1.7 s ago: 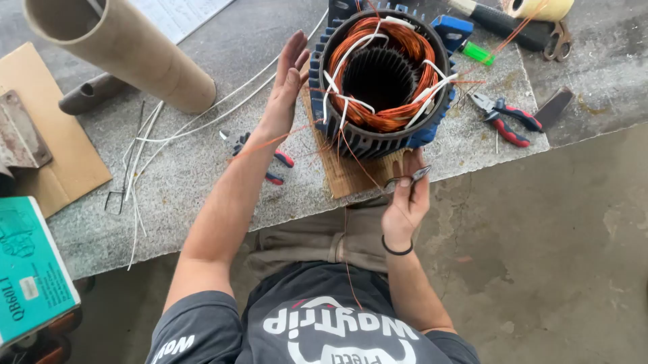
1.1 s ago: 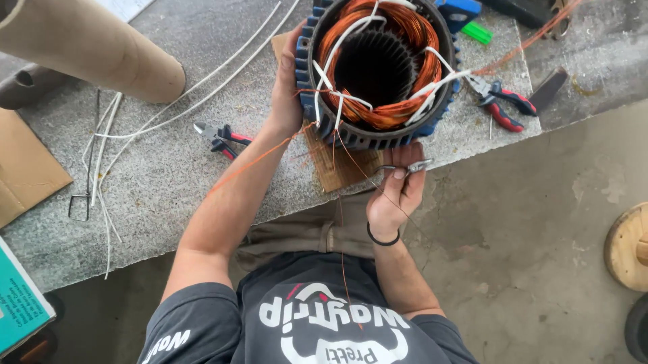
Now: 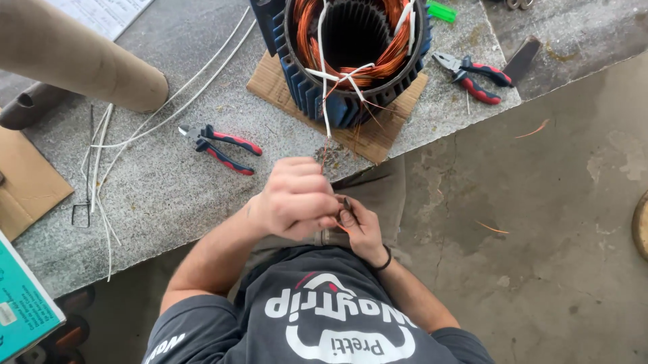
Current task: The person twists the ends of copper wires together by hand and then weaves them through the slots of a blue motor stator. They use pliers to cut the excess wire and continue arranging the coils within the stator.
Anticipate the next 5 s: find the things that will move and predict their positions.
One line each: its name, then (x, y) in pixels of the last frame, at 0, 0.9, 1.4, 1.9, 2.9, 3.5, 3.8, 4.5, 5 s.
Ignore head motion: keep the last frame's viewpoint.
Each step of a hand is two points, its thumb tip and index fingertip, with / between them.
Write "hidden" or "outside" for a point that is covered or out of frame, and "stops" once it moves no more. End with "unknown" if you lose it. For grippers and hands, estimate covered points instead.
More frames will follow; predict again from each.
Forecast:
small bare-metal pliers: (346, 205) (326, 155) (332, 139) (320, 159) (316, 175) (336, 158) (310, 154) (317, 156) (317, 156)
copper wire lead with white sleeve: (330, 147) (329, 147) (330, 140) (331, 147) (325, 147) (338, 151) (339, 158) stops
left hand: (338, 221)/(333, 208) (320, 195)/(297, 194) (319, 196)/(292, 195) (316, 201)/(293, 199) (310, 201)/(290, 204) (296, 176)/(308, 173) (304, 190)/(312, 204) (309, 219)/(309, 229) (302, 181)/(313, 175)
right hand: (345, 212)/(341, 197) (325, 145)/(326, 135) (329, 133)/(332, 127) (324, 141)/(325, 133) (325, 159)/(325, 150) (335, 154)/(333, 141) (308, 152)/(301, 136) (306, 199)/(309, 199) (325, 207)/(323, 216)

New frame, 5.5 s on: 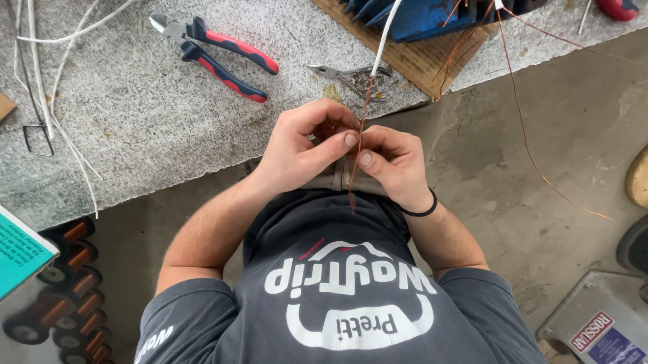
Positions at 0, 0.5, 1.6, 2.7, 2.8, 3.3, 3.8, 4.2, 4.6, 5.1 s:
copper wire lead with white sleeve: (372, 83) (379, 87) (367, 75) (363, 70) (364, 67) (361, 69) (368, 70) stops
left hand: (353, 137)/(351, 127) (349, 154)/(352, 146) (335, 124)/(327, 118) (324, 152)/(321, 145) (326, 155)/(321, 146) (326, 154)/(319, 147) (318, 151)/(312, 143) (326, 175)/(325, 164) (333, 158)/(315, 149) (336, 159)/(319, 154)
right hand: (363, 152)/(354, 150) (380, 171)/(367, 157) (334, 134)/(343, 127) (337, 132)/(348, 129) (337, 128)/(346, 125) (338, 136)/(344, 131) (348, 140)/(354, 136) (347, 140)/(353, 134) (333, 140)/(336, 134) (343, 150)/(344, 143)

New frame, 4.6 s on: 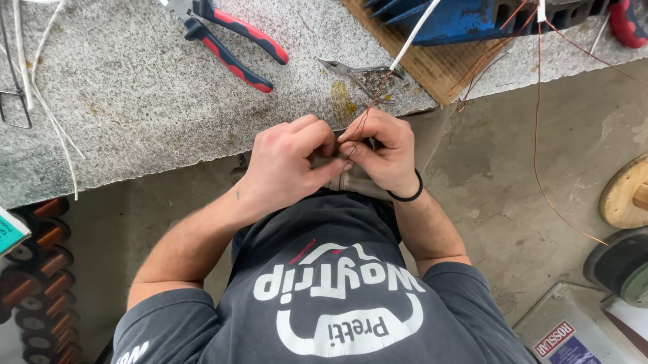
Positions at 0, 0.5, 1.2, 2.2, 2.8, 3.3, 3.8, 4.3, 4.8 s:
copper wire lead with white sleeve: (388, 77) (387, 77) (387, 76) (392, 80) (390, 75) (390, 75) (397, 84) (402, 87) (395, 83)
left hand: (343, 164)/(325, 154) (346, 165)/(329, 159) (364, 146)/(360, 121) (354, 142)/(357, 143) (353, 129)/(354, 120) (350, 132)/(343, 127) (340, 154)/(339, 150) (372, 194)/(358, 193) (336, 117)/(345, 102)
right hand: (342, 144)/(346, 138) (353, 156)/(354, 149) (344, 145)/(344, 143) (348, 164)/(345, 158) (346, 163)/(349, 157) (353, 152)/(357, 151) (368, 156)/(371, 159) (325, 151)/(325, 145) (323, 170)/(327, 156)

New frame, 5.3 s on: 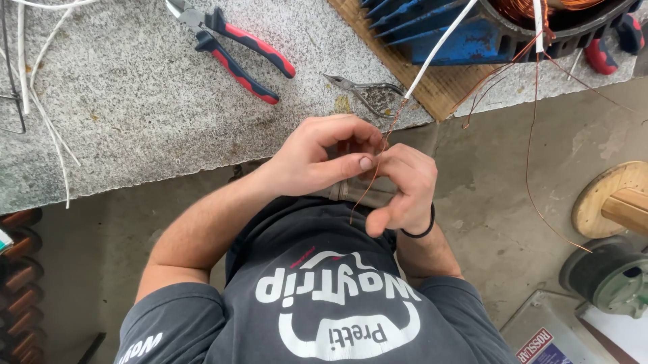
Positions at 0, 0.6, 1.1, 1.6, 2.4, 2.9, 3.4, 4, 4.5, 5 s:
copper wire lead with white sleeve: (403, 104) (404, 114) (412, 115) (411, 119) (420, 118) (414, 121) (405, 115) (400, 114) (398, 106) (400, 102)
left hand: (371, 161)/(376, 148) (335, 169)/(339, 164) (388, 228)/(397, 224) (315, 292)/(327, 285) (369, 185)/(373, 174) (369, 169)/(371, 167) (377, 189)/(374, 174) (362, 160)/(362, 137) (357, 152)/(362, 140) (377, 186)/(381, 174)
right hand: (358, 229)/(379, 171) (399, 203)/(386, 208) (337, 171)/(326, 175) (421, 176)/(374, 147) (382, 185)/(385, 186) (377, 190)/(387, 189) (345, 174)/(350, 165) (376, 176)/(362, 182) (353, 195)/(358, 196) (349, 181)/(347, 165)

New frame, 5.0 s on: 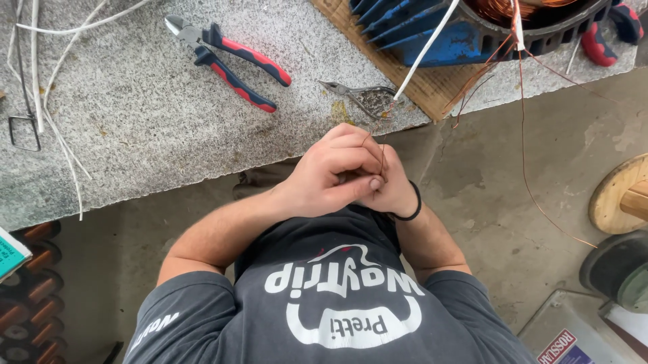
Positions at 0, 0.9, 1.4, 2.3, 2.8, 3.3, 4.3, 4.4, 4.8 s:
small bare-metal pliers: (353, 94) (353, 94) (353, 94) (353, 94) (353, 94) (361, 97) (400, 91) (401, 87) (364, 119)
copper wire lead with white sleeve: (392, 105) (396, 107) (387, 104) (382, 108) (396, 110) (400, 115) (390, 88) (390, 83) (382, 81)
left hand: (373, 187)/(377, 174) (378, 198)/(398, 174) (355, 147)/(366, 119) (365, 160)/(375, 149) (397, 205)/(406, 199) (376, 198)/(368, 196) (341, 166)/(338, 174) (339, 162)/(336, 171) (321, 129)/(317, 143)
right hand: (349, 184)/(346, 169) (344, 175)/(345, 164) (330, 180)/(329, 174) (351, 151)/(351, 144) (327, 134)/(330, 133) (366, 128)/(382, 87) (414, 103)/(412, 81) (412, 98)/(413, 77) (397, 129)/(382, 109)

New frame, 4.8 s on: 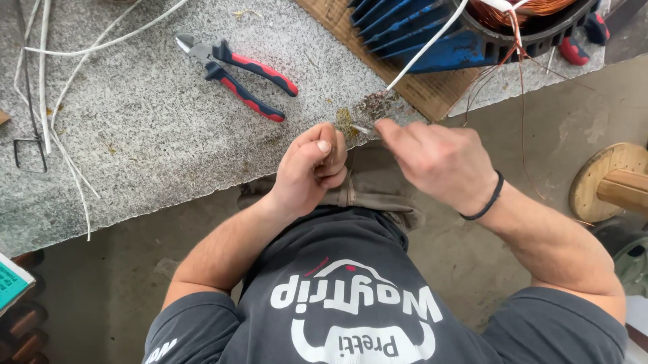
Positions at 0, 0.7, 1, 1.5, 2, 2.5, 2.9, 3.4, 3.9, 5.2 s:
small bare-metal pliers: (364, 130) (373, 125) (403, 97) (390, 103) (378, 112) (377, 111) (393, 136) (381, 145) (374, 151) (393, 118)
copper wire lead with white sleeve: (384, 95) (386, 98) (387, 92) (385, 98) (378, 96) (373, 97) (388, 115) (419, 117) (406, 120) (389, 111)
left hand: (324, 142)/(320, 156) (370, 144)/(344, 160) (368, 152)/(340, 165) (369, 165)/(337, 175) (363, 167)/(331, 177) (363, 169)/(329, 179) (364, 183)/(335, 191) (401, 212)/(377, 199) (374, 185)/(351, 195) (340, 165)/(327, 185)
right hand: (398, 141)/(383, 122) (405, 127)/(399, 108) (418, 115)/(418, 98) (415, 122)/(420, 108) (402, 130)/(405, 113) (396, 127)/(400, 113) (410, 150)/(410, 133) (412, 160)/(412, 142) (412, 165)/(410, 146) (403, 125)/(414, 118)

